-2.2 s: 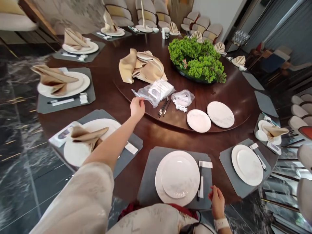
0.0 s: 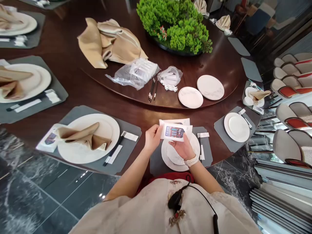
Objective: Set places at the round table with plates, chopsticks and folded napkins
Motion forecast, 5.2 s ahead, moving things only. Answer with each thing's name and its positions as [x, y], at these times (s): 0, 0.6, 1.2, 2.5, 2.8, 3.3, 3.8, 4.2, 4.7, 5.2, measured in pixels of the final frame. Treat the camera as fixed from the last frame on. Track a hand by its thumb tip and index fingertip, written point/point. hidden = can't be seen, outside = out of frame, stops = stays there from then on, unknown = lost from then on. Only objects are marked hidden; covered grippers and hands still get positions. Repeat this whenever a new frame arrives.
white wet wipe packet: [172, 131] [166, 151] [158, 162] [153, 163] stops
white wet wipe packet: [176, 122] [191, 141] [226, 147] hidden [226, 144] stops
dark wooden turntable: [163, 52] [163, 52] [163, 52] [163, 52] [163, 52] [162, 49] [161, 50] [168, 58] [171, 59] [161, 61]
left hand: [163, 125]/[160, 133] [162, 152]/[156, 142] [158, 156]/[156, 150] [125, 143]/[126, 140] [101, 112]/[107, 112] [104, 91]/[108, 94] [137, 106]/[136, 95] [154, 111]/[149, 100] [164, 111]/[162, 103] [137, 106]/[141, 99]
right hand: [183, 130]/[175, 128] [195, 144]/[192, 141] [230, 154]/[230, 151] unknown

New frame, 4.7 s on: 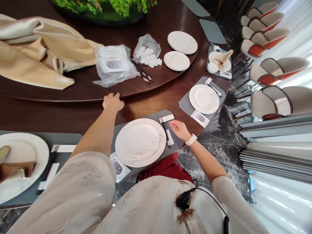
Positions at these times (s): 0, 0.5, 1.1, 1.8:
white wet wipe packet: [118, 167] [118, 167] outside outside
dark wooden turntable: [105, 33] [100, 40] [101, 29] [88, 20]
left hand: [121, 103]/[115, 95] [82, 110]/[84, 99] outside [56, 99]/[52, 87]
right hand: [169, 126]/[167, 125] [96, 135]/[101, 128] [89, 107]/[85, 101] [108, 109]/[108, 99]

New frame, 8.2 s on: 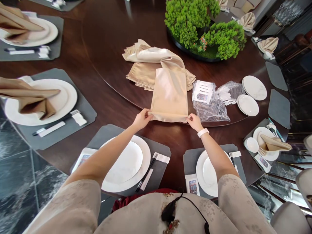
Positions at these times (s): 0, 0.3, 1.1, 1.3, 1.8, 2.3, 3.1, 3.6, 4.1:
beige satin napkin: [170, 94] [170, 95] [168, 105] [168, 103] [171, 106] [171, 108] [171, 107] [171, 104] [167, 114]
left hand: [152, 116]/[152, 113] [154, 114]/[148, 107] [151, 124]/[152, 123] [152, 119]/[150, 114] [156, 118]/[153, 107] [153, 118]/[155, 117] [156, 110]/[157, 107] [164, 114]/[162, 111] [160, 95]/[161, 90]
right hand: [186, 120]/[188, 121] [185, 118]/[188, 114] [187, 123]/[185, 125] [186, 118]/[188, 119] [189, 116]/[189, 112] [188, 121]/[184, 121] [186, 113]/[184, 113] [183, 109]/[182, 110] [180, 117]/[180, 117]

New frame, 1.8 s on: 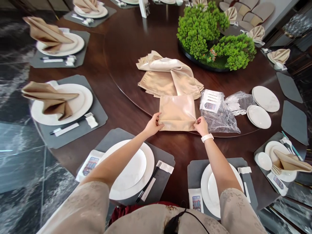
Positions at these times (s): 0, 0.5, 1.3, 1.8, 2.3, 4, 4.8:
beige satin napkin: [177, 113] [177, 116] [178, 115] [178, 112] [173, 121] [171, 117] [174, 121]
left hand: [162, 125]/[160, 114] [159, 125]/[162, 124] [163, 117]/[164, 114] [170, 121]/[169, 118] [168, 102]/[169, 98] [171, 115]/[172, 110] [171, 118]/[169, 116]
right hand: [195, 124]/[196, 121] [193, 130]/[190, 129] [192, 121]/[190, 121] [190, 117]/[188, 118] [186, 126]/[186, 125] [178, 112]/[179, 112] [177, 117]/[177, 114]

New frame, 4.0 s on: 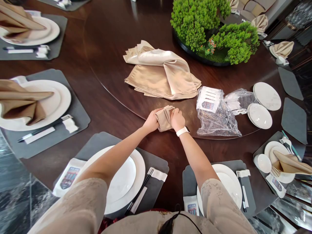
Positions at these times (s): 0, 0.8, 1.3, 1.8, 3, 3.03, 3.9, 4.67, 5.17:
beige satin napkin: [165, 118] [169, 123] [178, 123] [179, 121] [175, 120] [175, 121] [230, 207] [225, 200] [225, 198]
left hand: [165, 116]/[166, 110] [165, 119]/[163, 117] [174, 131]/[176, 134] [175, 125]/[174, 126] [171, 114]/[169, 108] [170, 115]/[168, 109] [224, 194]/[218, 190] [216, 193]/[214, 192] [212, 198]/[211, 198]
right hand: [173, 112]/[174, 113] [172, 118]/[172, 114] [184, 127]/[181, 122] [184, 132]/[181, 125] [180, 130]/[180, 128] [181, 131]/[182, 130] [235, 213]/[237, 209] [243, 190]/[235, 189] [246, 190]/[238, 189]

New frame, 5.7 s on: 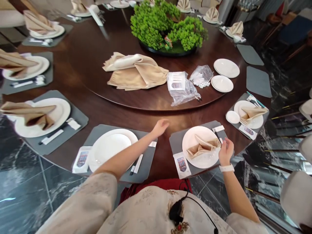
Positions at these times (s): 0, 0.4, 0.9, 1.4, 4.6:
left hand: [169, 124]/[169, 121] [151, 90]/[145, 82] [138, 70]/[136, 71] [135, 91]/[135, 88] unknown
right hand: [224, 141]/[224, 139] [195, 127]/[195, 125] [144, 86]/[149, 77] [154, 84]/[153, 86] unknown

